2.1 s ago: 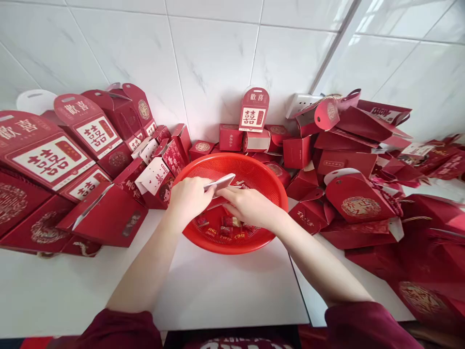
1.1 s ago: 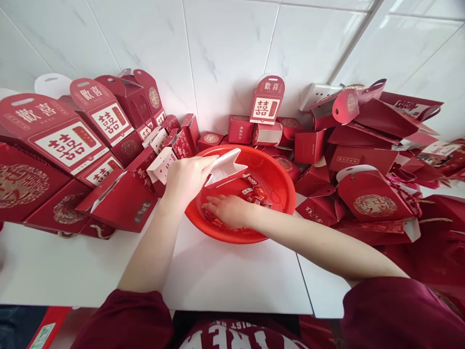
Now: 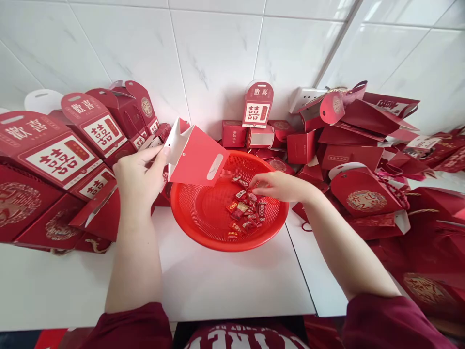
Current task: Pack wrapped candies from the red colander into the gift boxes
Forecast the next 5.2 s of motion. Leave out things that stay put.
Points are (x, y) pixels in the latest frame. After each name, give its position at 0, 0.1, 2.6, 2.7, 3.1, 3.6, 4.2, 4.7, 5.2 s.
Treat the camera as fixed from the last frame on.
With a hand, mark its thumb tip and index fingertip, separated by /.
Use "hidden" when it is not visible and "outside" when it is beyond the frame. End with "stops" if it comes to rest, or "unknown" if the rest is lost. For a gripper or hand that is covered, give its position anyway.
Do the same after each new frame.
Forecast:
red gift box with oval window: (202, 165) (196, 159) (219, 213) (220, 212) (213, 187) (212, 190) (214, 194) (223, 205) (219, 190)
right hand: (255, 194)/(249, 194) (249, 174)/(247, 181) (228, 207)/(221, 220) (227, 203)/(219, 216) (257, 222)/(254, 231) (258, 204)/(237, 196) (259, 225)/(237, 222) (258, 222)/(247, 224) unknown

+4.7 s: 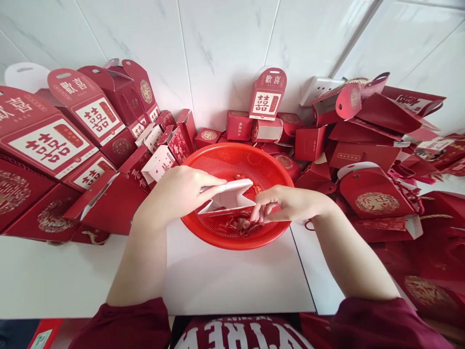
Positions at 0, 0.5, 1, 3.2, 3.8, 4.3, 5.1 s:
red gift box with oval window: (228, 202) (225, 186) (233, 208) (219, 205) (232, 218) (230, 201) (227, 203)
red and white wrapped candy: hidden hidden hidden (240, 176) (262, 189) (240, 195) hidden
left hand: (221, 187)/(226, 187) (211, 175)/(215, 171) (228, 202)/(232, 200) (214, 192)/(223, 188) (226, 206)/(242, 207) (236, 190)/(238, 198) (233, 184)/(231, 195)

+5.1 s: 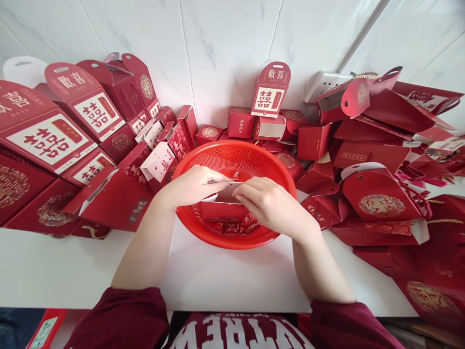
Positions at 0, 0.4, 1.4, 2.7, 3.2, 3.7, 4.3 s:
red gift box with oval window: (225, 203) (217, 180) hidden (212, 207) (214, 174) (229, 188) (231, 194)
left hand: (231, 184)/(229, 194) (198, 155)/(202, 155) unknown
right hand: (242, 194)/(239, 203) (281, 174)/(272, 171) (256, 195)/(253, 196) (239, 205)/(232, 203) (239, 211)/(231, 218) unknown

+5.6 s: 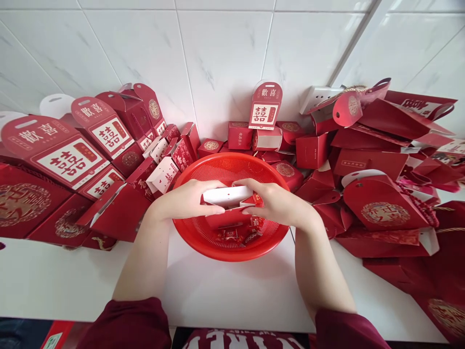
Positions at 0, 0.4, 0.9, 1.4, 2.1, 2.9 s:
red gift box with oval window: (228, 207) (227, 203) (231, 186) (229, 188) (233, 200) (225, 189)
left hand: (225, 212)/(224, 201) (219, 193)/(221, 192) (213, 183)/(229, 177) (209, 184)/(227, 178) (217, 198)/(228, 196) (221, 183)/(223, 178)
right hand: (245, 210)/(234, 185) (245, 193)/(236, 188) (248, 182)/(234, 178) (247, 187)/(239, 184) (271, 177)/(265, 176) (249, 181)/(241, 182)

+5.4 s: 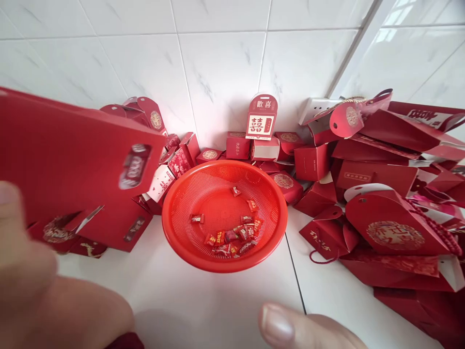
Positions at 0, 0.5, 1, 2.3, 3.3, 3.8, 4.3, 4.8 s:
red gift box with oval window: hidden (115, 235) (142, 231) (142, 219) (134, 219) stops

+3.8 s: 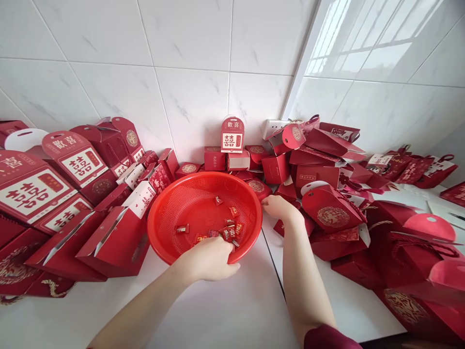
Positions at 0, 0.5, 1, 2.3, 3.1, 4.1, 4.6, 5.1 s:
red gift box with cartoon couple: (287, 194) (287, 194) (287, 194) (272, 201) (205, 189) (197, 218) (199, 220) (202, 196)
left hand: (235, 263)/(228, 266) (236, 265)/(225, 269) (236, 264)/(224, 268) (236, 264)/(225, 269) (197, 197)/(199, 187) (197, 215)/(207, 218) (199, 210)/(188, 227) (204, 208)/(204, 181)
right hand: (264, 206)/(258, 211) (264, 197)/(266, 182) (285, 184)/(280, 177) (274, 185)/(280, 186) (233, 215)/(232, 209) (211, 223)/(199, 209) (210, 214)/(214, 219) (217, 211)/(212, 218)

